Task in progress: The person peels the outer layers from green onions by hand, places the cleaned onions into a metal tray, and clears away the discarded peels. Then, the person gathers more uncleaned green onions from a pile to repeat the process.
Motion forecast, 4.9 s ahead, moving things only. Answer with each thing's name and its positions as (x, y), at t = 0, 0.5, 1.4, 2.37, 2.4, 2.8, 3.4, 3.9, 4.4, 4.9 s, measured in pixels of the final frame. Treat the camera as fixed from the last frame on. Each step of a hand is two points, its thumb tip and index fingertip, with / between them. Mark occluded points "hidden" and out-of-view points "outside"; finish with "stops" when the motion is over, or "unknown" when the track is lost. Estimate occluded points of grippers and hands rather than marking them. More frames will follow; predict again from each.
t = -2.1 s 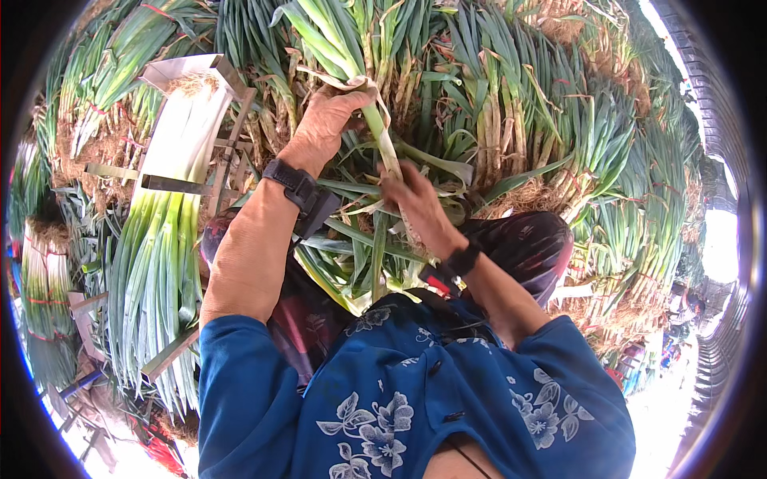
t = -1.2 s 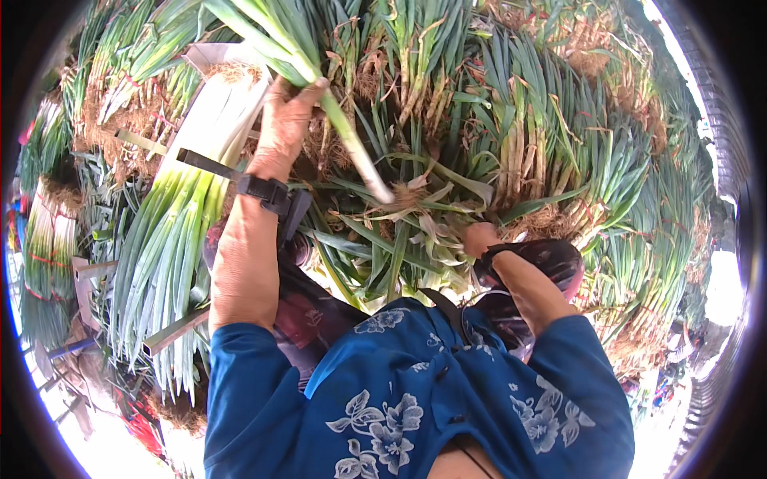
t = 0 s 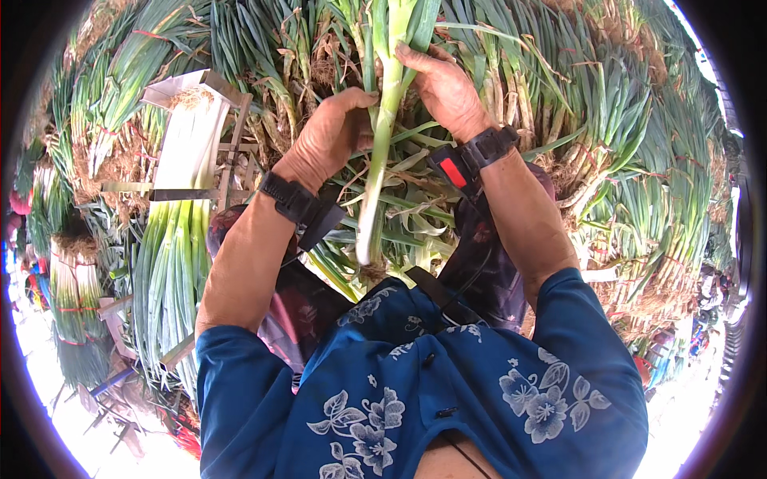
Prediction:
long green onion: (388, 108) (481, 69) (431, 45) (387, 83) (387, 83) (393, 87) (402, 94) (484, 48) (409, 69) (431, 75)
left hand: (374, 102)/(390, 100) (357, 216)/(350, 217) (409, 69)/(408, 55) (402, 88)/(402, 89) (402, 90)/(401, 90) (401, 83)/(403, 81) (392, 102)/(403, 109) (320, 237)/(314, 231) (400, 108)/(392, 102) (427, 161)/(429, 149)
right hand: (404, 49)/(387, 43) (495, 18)/(468, 8) (463, 28)/(436, 20) (407, 62)/(406, 53) (405, 63)/(403, 54) (408, 62)/(404, 50) (411, 55)/(392, 47) (505, 22)/(488, 9) (419, 39)/(411, 34) (432, 43)/(431, 43)

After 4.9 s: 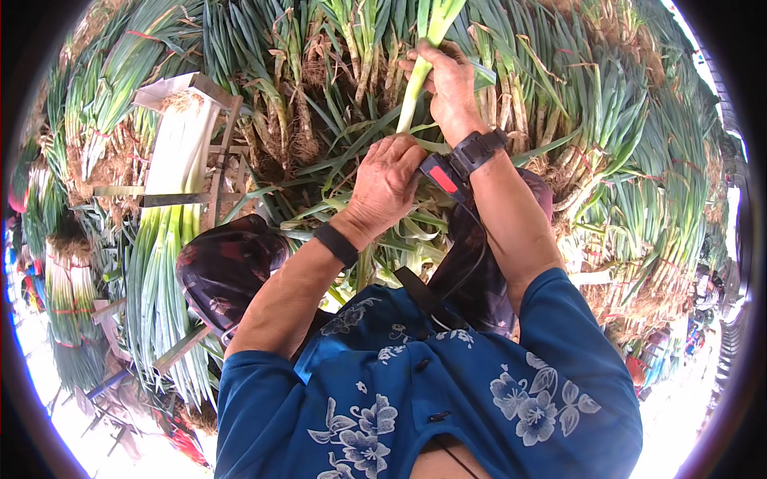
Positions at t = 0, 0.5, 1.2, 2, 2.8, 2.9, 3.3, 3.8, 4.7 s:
long green onion: (418, 78) (530, 91) (534, 110) (539, 100) (514, 69) (522, 71) (511, 102) stops
long green onion: hidden hidden (382, 37) (382, 37) (384, 30) (401, 29) (421, 60) (445, 95) (433, 91)
left hand: (417, 165)/(418, 152) (313, 286)/(313, 279) (403, 231)/(411, 230) (356, 94)/(358, 93) (375, 79)/(377, 81) (390, 87)/(394, 90) (388, 140)/(393, 137) (403, 181)/(403, 159) (393, 119)/(391, 118)
right hand: (423, 43)/(421, 44) (585, 39)/(578, 34) (563, 68)/(558, 72) (574, 71)/(565, 68) (532, 49)/(526, 50) (532, 51)/(527, 49) (536, 82)/(563, 83) (437, 56)/(424, 54) (442, 45)/(434, 42)

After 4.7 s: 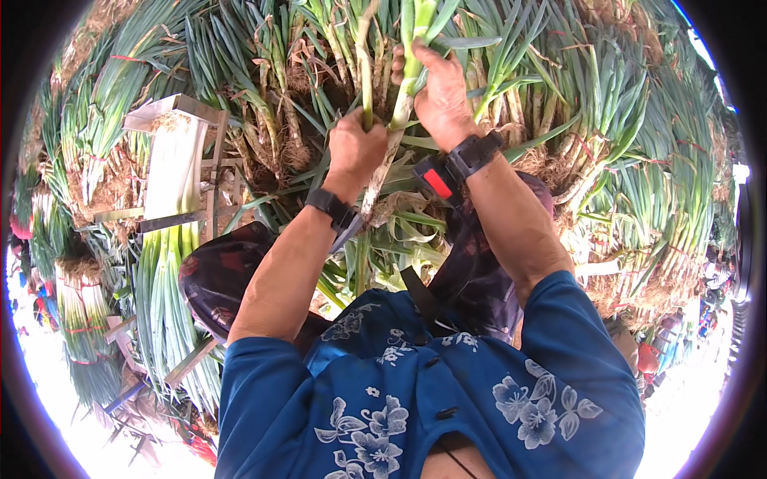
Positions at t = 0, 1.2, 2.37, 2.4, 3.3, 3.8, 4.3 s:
long green onion: (405, 96) (345, 85) (353, 90) (360, 89) (450, 42) (370, 62) (374, 91)
left hand: (377, 124)/(376, 122) (363, 99)/(341, 78) (349, 106)/(359, 100) (349, 108)/(358, 101) (311, 203)/(302, 197) (374, 97)/(362, 78) (371, 86)/(377, 89)
right hand: (418, 42)/(410, 39) (352, 62)/(341, 50) (372, 49)/(361, 41) (375, 48)/(363, 39) outside (412, 25)/(384, 26) (377, 47)/(372, 37)

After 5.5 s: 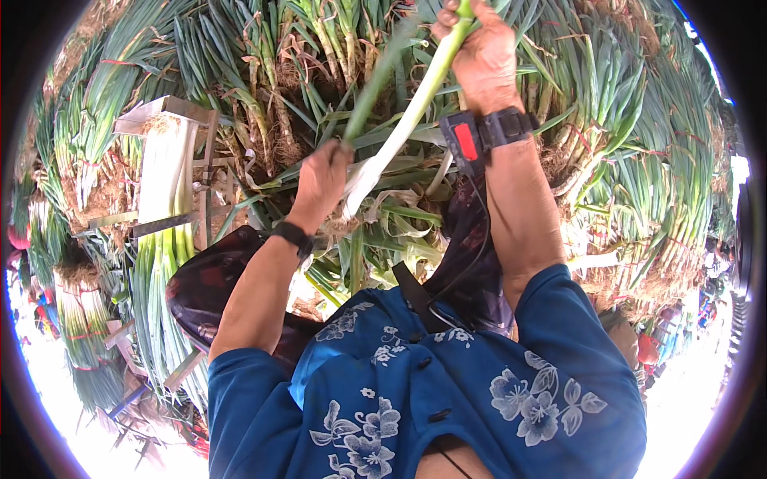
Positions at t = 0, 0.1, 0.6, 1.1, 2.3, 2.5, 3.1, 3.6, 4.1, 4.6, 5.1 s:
long green onion: (441, 62) (462, 65) (469, 39) (385, 58) (417, 74) (454, 69) (379, 60) (357, 91) (357, 85) (360, 90) (472, 54)
left hand: (343, 149)/(344, 155) (344, 194)/(338, 197) (292, 191)/(289, 192) (384, 83)/(375, 69) (304, 113)/(311, 121) (317, 170)/(312, 167) (364, 70)/(359, 59) (350, 81)/(352, 79) (330, 86)/(344, 85) (356, 117)/(371, 125) (296, 258)/(291, 253)
right hand: outside outside outside outside (464, 5)/(442, 3) (515, 3)/outside (420, 10)/(406, 9) (357, 54)/(354, 47) (369, 46)/(353, 45) (370, 46)/(340, 50) outside

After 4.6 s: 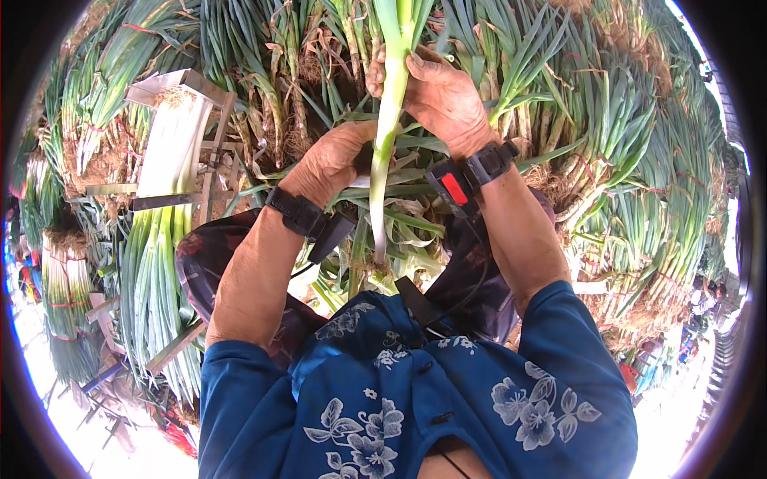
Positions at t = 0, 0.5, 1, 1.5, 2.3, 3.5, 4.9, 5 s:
long green onion: (496, 114) (496, 114) (496, 114) (496, 114) (496, 114) (496, 114) (472, 129) (487, 135)
long green onion: (392, 96) (505, 79) (413, 67) (413, 79) (471, 81) (544, 126) (486, 131) (502, 138)
left hand: (380, 121)/(393, 132) (293, 254)/(288, 249) (384, 119)/(377, 98) (397, 139)/(387, 130) (360, 258)/(354, 253) (298, 269)/(298, 257) (445, 178)/(445, 178) (461, 177)/(461, 179)
right hand: (413, 55)/(381, 53) (575, 38)/(548, 15) (435, 29)/(423, 27) (419, 40)/(411, 41) (539, 31)/(531, 29) (579, 88)/(574, 90) (489, 130)/(483, 137) (492, 132)/(483, 136)

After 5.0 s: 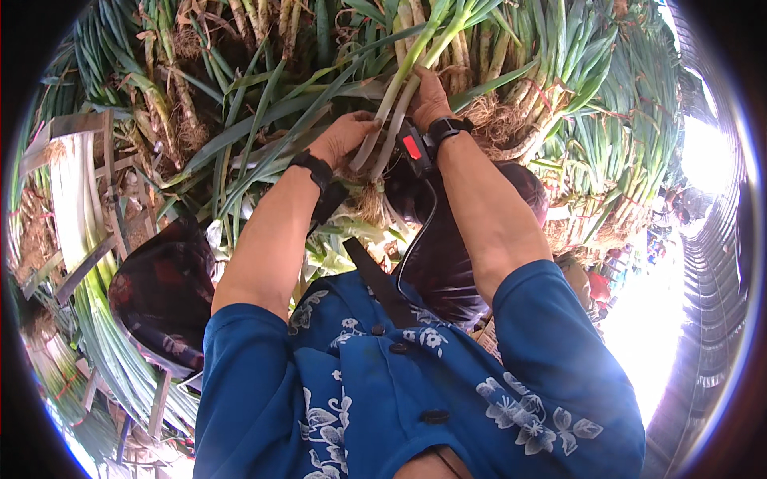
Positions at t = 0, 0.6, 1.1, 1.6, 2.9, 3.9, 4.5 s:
long green onion: (405, 67) (383, 57) (385, 45) hidden (63, 299) (68, 284) (76, 279)
long green onion: (424, 66) (399, 53) (399, 43) hidden (79, 274) (87, 264) (93, 260)
left hand: (381, 123)/(382, 123) (353, 117)/(360, 121) (366, 154)/(349, 133) (141, 193)/(123, 182) (87, 295)/(67, 291) (128, 397)/(127, 391) (79, 305)/(78, 296)
right hand: (411, 61)/(400, 67) (391, 46)/(371, 49) (375, 43)/(361, 42) unknown

